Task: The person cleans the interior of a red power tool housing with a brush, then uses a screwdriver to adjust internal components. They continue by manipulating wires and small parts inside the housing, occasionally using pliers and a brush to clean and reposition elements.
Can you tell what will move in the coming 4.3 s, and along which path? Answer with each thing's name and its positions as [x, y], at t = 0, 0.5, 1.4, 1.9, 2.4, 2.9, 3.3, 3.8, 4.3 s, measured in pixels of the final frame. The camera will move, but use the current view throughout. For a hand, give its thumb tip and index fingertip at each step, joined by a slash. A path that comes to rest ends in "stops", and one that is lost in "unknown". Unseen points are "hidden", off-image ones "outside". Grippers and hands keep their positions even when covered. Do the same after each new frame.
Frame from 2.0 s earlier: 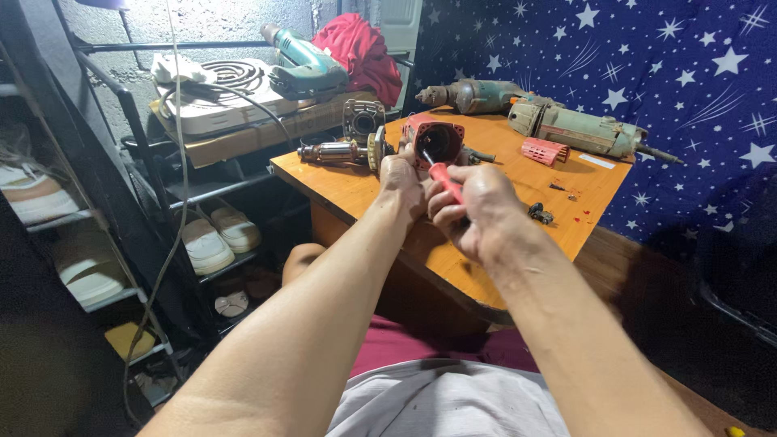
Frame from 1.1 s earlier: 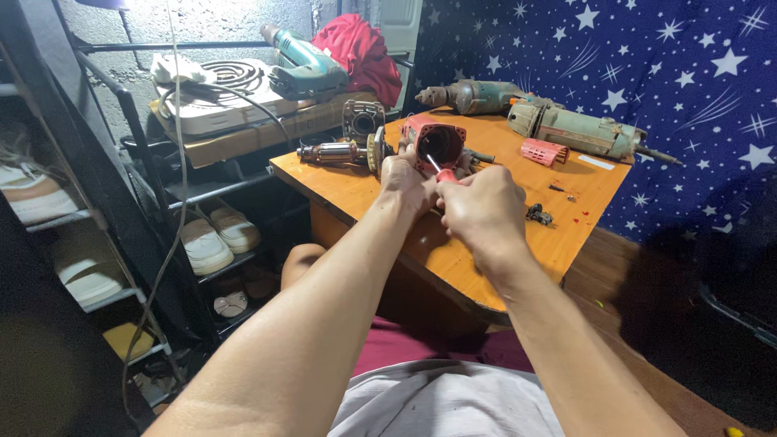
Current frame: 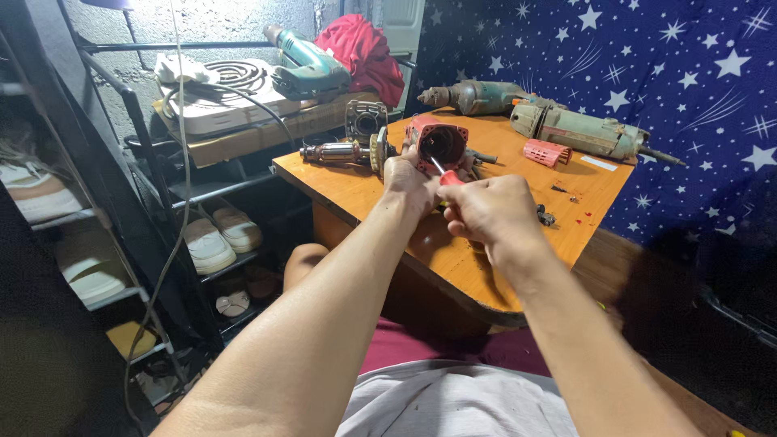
red-handled screwdriver: [449, 178] [447, 187] [447, 179] [442, 182] [451, 178] [448, 179] [449, 175] [485, 186] [532, 182]
left hand: [416, 144]/[415, 133] [413, 145]/[421, 137] [412, 141]/[418, 137] [411, 146]/[418, 138] [416, 143]/[420, 130] [415, 144]/[420, 129] [417, 141]/[441, 136] [409, 135]/[435, 121] [406, 131]/[436, 123]
right hand: [446, 189]/[448, 204] [446, 167]/[443, 188] [439, 161]/[437, 168] [443, 179]/[437, 189] [446, 174]/[456, 199] [448, 170]/[442, 181] [451, 166]/[446, 176] [497, 173]/[482, 198] [528, 180]/[551, 199]

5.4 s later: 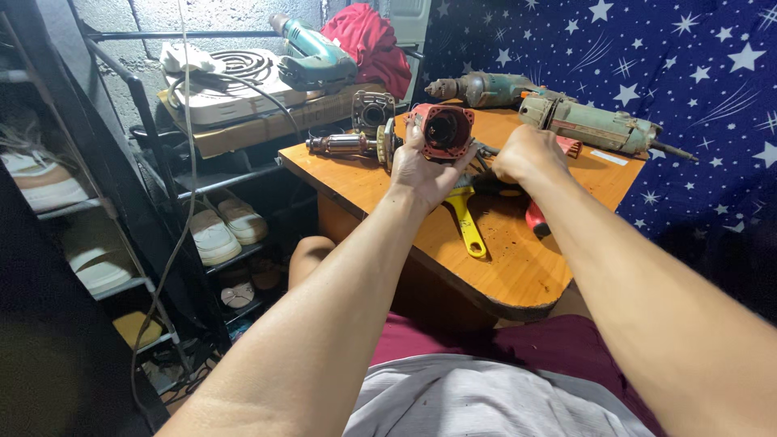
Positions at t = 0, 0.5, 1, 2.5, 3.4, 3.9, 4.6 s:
red-handled screwdriver: [535, 216] [535, 216] [535, 216] [535, 216] [539, 195] [541, 185] [508, 193]
left hand: [415, 118]/[442, 110] [414, 118]/[439, 111] [415, 114]/[442, 105] [420, 128]/[415, 113] [429, 129]/[427, 109] [433, 129]/[463, 128] [431, 129]/[451, 123]
right hand: [500, 173]/[515, 161] [501, 174]/[523, 154] [474, 157]/[476, 157] [473, 144]/[473, 148] [465, 147]/[486, 145] [518, 201]/[567, 196] [505, 208]/[512, 202]

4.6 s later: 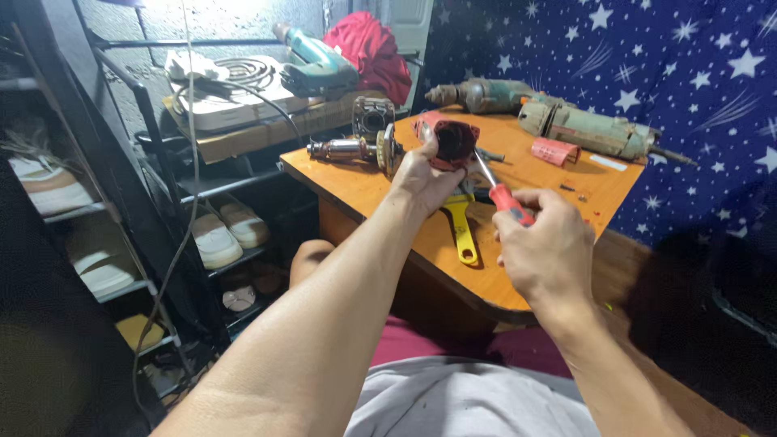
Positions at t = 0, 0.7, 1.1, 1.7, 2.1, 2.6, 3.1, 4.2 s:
red-handled screwdriver: [503, 198] [489, 188] [492, 184] [490, 183] [493, 179] [499, 182] [498, 180] [483, 181]
right hand: [503, 212]/[510, 206] [484, 194]/[494, 186] [490, 192]/[499, 167] [496, 195]/[516, 231] [492, 182]/[517, 215] [497, 184]/[517, 198] [491, 186]/[511, 208] [484, 182]/[492, 211]

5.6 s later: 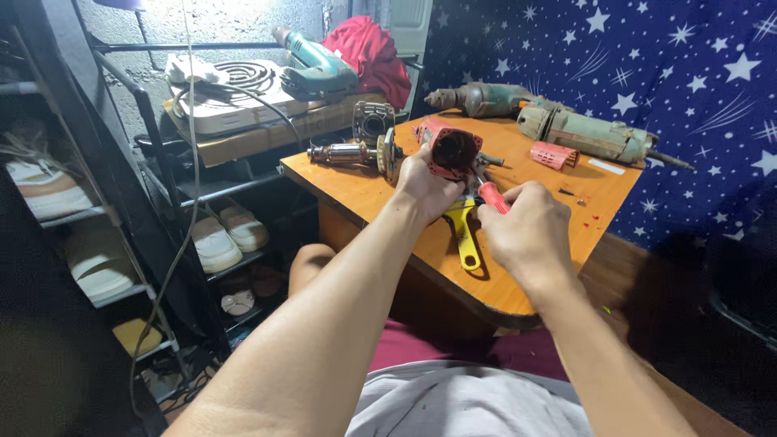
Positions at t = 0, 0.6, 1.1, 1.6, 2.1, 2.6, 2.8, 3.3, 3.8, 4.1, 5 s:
red-handled screwdriver: [490, 194] [495, 192] [491, 194] [492, 191] [490, 189] [490, 193] [489, 192] [484, 197] [478, 195] [483, 189] [537, 184]
right hand: [484, 201]/[508, 202] [495, 200]/[502, 213] [486, 191]/[501, 203] [483, 193]/[480, 212] [489, 191]/[495, 203] [485, 192]/[482, 203] [492, 176]/[483, 180] [483, 180]/[474, 187] [478, 183]/[474, 191] [488, 181]/[485, 189] [535, 190]/[553, 183]

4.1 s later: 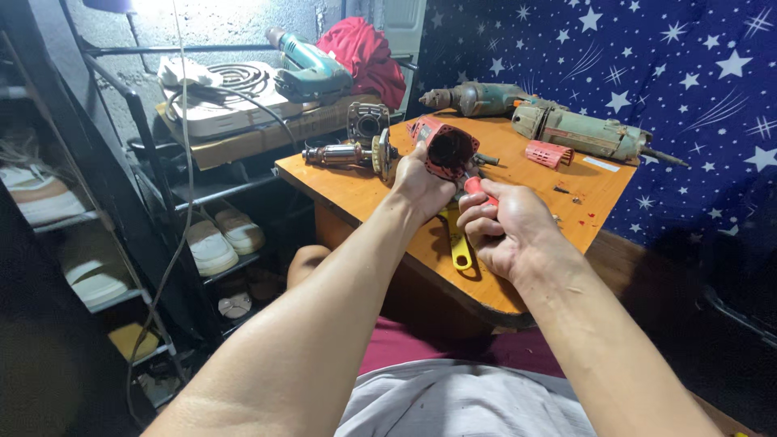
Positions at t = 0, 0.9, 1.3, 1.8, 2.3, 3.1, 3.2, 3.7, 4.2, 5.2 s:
red power tool housing: [446, 147] [447, 148] [446, 147] [460, 126] [497, 113] [489, 102] [482, 103] [452, 109] [446, 96] [457, 123]
red-handled screwdriver: [476, 188] [525, 184] [514, 188] [511, 203] stops
yellow-handled brush: [456, 234] [456, 234] [456, 234] [456, 234] [456, 234] [456, 234] [456, 234] [433, 226] [488, 206] [526, 200]
left hand: [423, 140]/[455, 135] [431, 133]/[451, 134] [428, 130]/[445, 132] [429, 119]/[464, 127] [418, 103]/[472, 135] [452, 91]/[469, 101] [443, 95]/[458, 102] [419, 92]/[433, 103] [408, 82]/[430, 89] [426, 97]/[442, 108]
right hand: [483, 180]/[479, 188] [530, 189]/[548, 181] [523, 186]/[538, 191] [529, 152]/[538, 160] [535, 117]/[523, 139] [511, 115]/[510, 112] [499, 123]/[501, 113] [440, 232]/[480, 236] [528, 207]/[524, 214] [523, 211]/[520, 195]

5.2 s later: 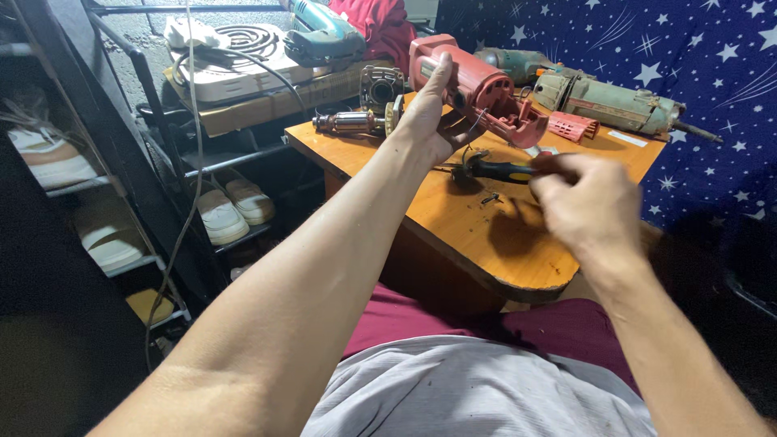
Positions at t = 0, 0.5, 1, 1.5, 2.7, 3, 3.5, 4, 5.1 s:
red power tool housing: [476, 87] [472, 80] [460, 78] [465, 82] [460, 140] [456, 139] [444, 129] stops
yellow-handled brush: [552, 168] [580, 195] stops
gray switch with black wires: [466, 170] [466, 170] [479, 154] [521, 177] [486, 181] [477, 177] [464, 168] [457, 159] [452, 148]
left hand: [444, 58]/[461, 71] [435, 54]/[451, 64] [430, 51]/[454, 66] [439, 56]/[454, 73] [465, 106]/[440, 123] [453, 114]/[432, 128] [442, 129]/[451, 120] [453, 142]/[450, 144] [439, 136]/[437, 136]
right hand: [544, 183]/[541, 165] [453, 181]/[478, 161] [479, 157]/[486, 134] [518, 90]/[520, 106] [496, 155]/[484, 173] [486, 156]/[477, 174] [475, 144]/[468, 158] [481, 147]/[468, 155] [459, 184]/[467, 192]

